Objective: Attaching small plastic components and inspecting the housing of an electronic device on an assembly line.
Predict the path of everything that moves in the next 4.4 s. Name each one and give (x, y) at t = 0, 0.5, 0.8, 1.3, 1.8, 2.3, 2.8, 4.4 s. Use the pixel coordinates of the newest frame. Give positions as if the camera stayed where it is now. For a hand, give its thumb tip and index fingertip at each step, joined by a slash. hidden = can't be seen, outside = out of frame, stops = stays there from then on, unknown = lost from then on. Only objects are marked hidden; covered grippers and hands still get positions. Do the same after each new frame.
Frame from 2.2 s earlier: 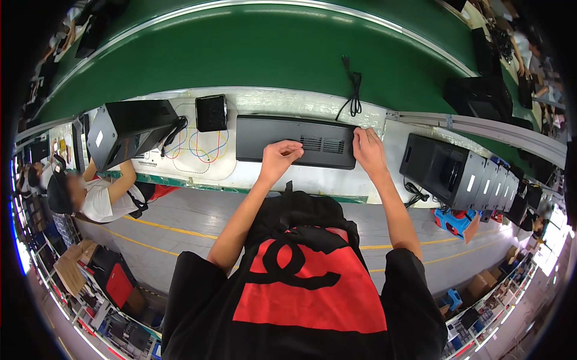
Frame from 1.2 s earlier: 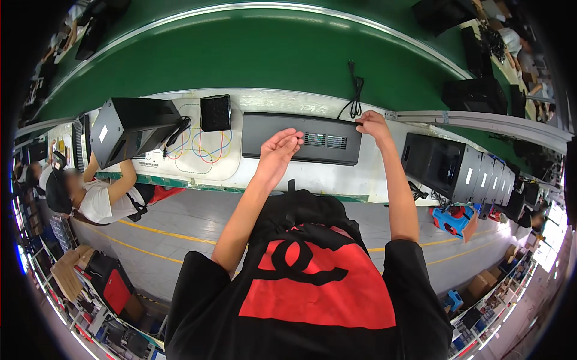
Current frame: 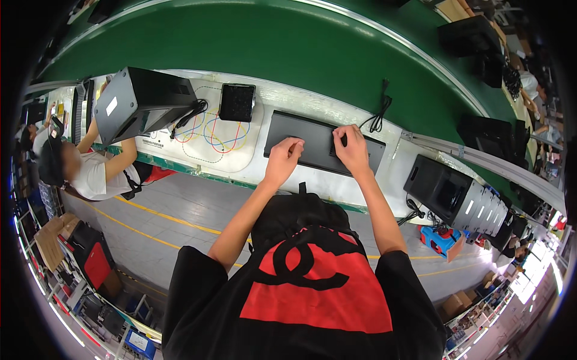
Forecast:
black tower appliance with power cord: (323, 144) (323, 144) (323, 144) (319, 142) (355, 108) (396, 41) (393, 34) (432, 63)
black tower appliance with power cord: (142, 103) (142, 103) (142, 103) (142, 103) (142, 103) (144, 99) (135, 108) (325, 148)
left hand: (302, 144)/(304, 142) (300, 143)/(301, 142) (294, 138)/(295, 137) (272, 156)/(264, 139) (279, 90)/(282, 89) (117, 125)/(123, 117) (102, 120)/(106, 113) (266, 133)/(270, 129)
right hand: (338, 135)/(343, 136) (338, 127)/(338, 117) (330, 130)/(331, 122) (368, 123)/(354, 130) (392, 82)/(381, 80) (419, 39)/(414, 36) (413, 49)/(407, 45) (385, 175)/(382, 179)

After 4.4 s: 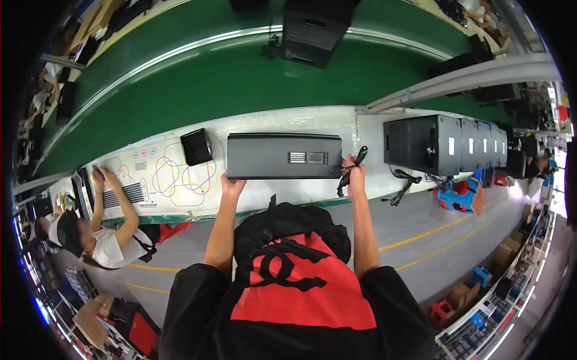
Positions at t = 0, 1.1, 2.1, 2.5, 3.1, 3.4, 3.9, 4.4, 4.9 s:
black tower appliance with power cord: (284, 156) (272, 162) (263, 142) stops
pinch of small black plastic parts: hidden hidden hidden hidden hidden (205, 158) (242, 183) (250, 180) (257, 177)
left hand: (230, 165)/(231, 161) (216, 175)/(221, 172) (204, 148)/(194, 145) (200, 151)/(198, 149) (187, 147)/(187, 143) (202, 162)/(203, 151) (244, 190)/(238, 178) (273, 186)/(272, 180) (260, 182)/(259, 177)
right hand: (347, 155)/(347, 160) (338, 53)/(333, 48) (340, 146)/(339, 143) (351, 183)/(354, 175) (356, 178)/(359, 171) (253, 179)/(254, 166) (256, 193)/(251, 196) (327, 157)/(332, 156) (323, 153)/(324, 151)

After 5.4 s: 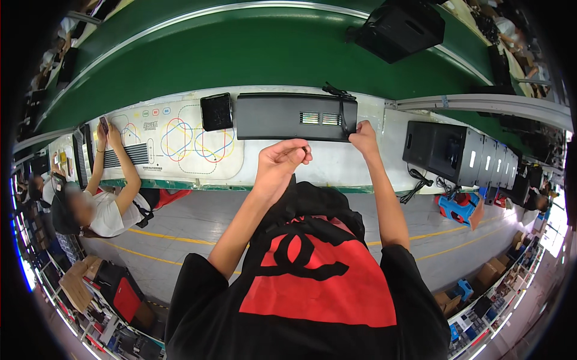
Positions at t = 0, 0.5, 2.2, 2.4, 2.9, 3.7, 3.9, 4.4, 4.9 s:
pinch of small black plastic parts: (306, 150) (312, 164) hidden hidden (281, 159) hidden hidden hidden hidden
left hand: (301, 152)/(306, 142) (306, 165)/(315, 154) (294, 155)/(297, 154) (289, 151)/(294, 150) (275, 157)/(289, 162) (269, 150)/(282, 158) (259, 156)/(271, 163) (245, 155)/(256, 160) (234, 126)/(240, 122)
right hand: (352, 136)/(358, 129) (324, 172)/(334, 165) (348, 140)/(346, 139) (345, 130)/(337, 122) (339, 136)/(331, 131) (303, 139)/(305, 138) (302, 139)/(302, 137) (303, 138)/(300, 131) (305, 133)/(308, 122)

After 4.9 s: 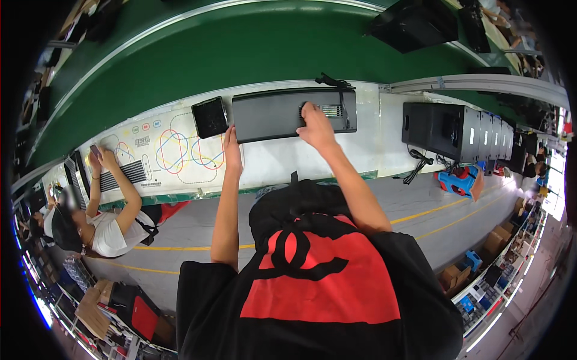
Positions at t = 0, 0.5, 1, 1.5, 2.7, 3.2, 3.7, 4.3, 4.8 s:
black tower appliance with power cord: (294, 114) (294, 111) (302, 131) stops
pinch of small black plastic parts: hidden hidden hidden hidden hidden (299, 160) (337, 148) hidden hidden
left hand: (231, 129)/(236, 124) (229, 127)/(236, 123) (243, 140)/(239, 132) (214, 118)/(206, 115) (205, 113)/(207, 109) (296, 156)/(303, 155) (333, 147)/(340, 152) (307, 135)/(307, 134) (305, 134)/(306, 132)
right hand: (306, 127)/(308, 116) (354, 122)/(347, 120) (357, 122)/(356, 115) (375, 145)/(376, 138) (379, 149)/(380, 143) (323, 159)/(331, 144) (349, 154)/(354, 153) (359, 113)/(361, 111) (356, 107)/(358, 99)

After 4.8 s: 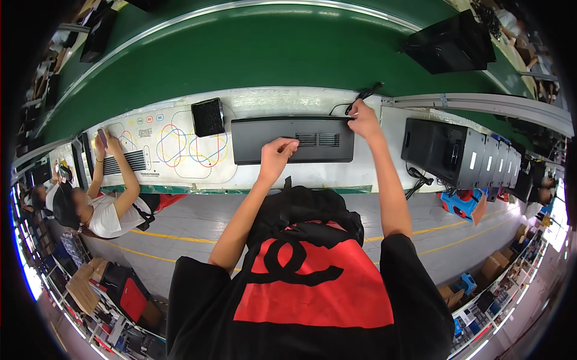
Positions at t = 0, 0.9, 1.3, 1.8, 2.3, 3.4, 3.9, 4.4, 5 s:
black tower appliance with power cord: (293, 139) (293, 139) (293, 139) (293, 139) (293, 139) (294, 141) (298, 124) (343, 22) (368, 11)
left hand: (295, 143)/(297, 141) (282, 172)/(289, 157) (280, 174)/(287, 158) (280, 156)/(286, 156) (259, 143)/(268, 148) (260, 167)/(246, 148) (235, 111)/(249, 115) (226, 173)/(232, 168) (280, 100)/(289, 97)
right hand: (353, 120)/(355, 112) (317, 164)/(323, 156) (297, 179)/(301, 177) (292, 166)/(296, 162) (299, 127)/(300, 124) (350, 107)/(336, 116) (332, 112)/(325, 100) (359, 1)/(359, 3) (392, 23)/(389, 22)

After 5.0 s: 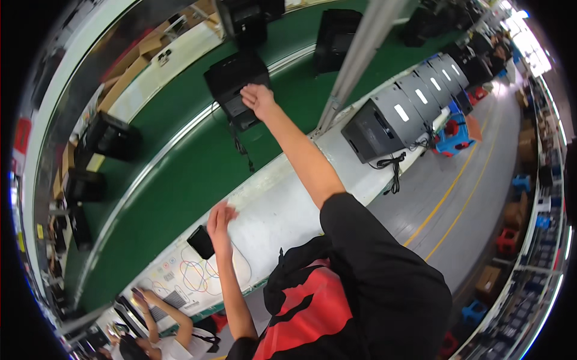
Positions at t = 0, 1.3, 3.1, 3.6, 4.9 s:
black tower appliance with power cord: (238, 88) (259, 89) stops
black tower appliance with power cord: (382, 126) (293, 179) hidden (269, 222) (269, 222)
left hand: (226, 208)/(231, 200) (285, 189)/(282, 188) (249, 256)/(248, 256) (252, 259)/(250, 259) (249, 259)/(245, 259)
right hand: (254, 84)/(254, 84) (331, 200)/(322, 206) unknown

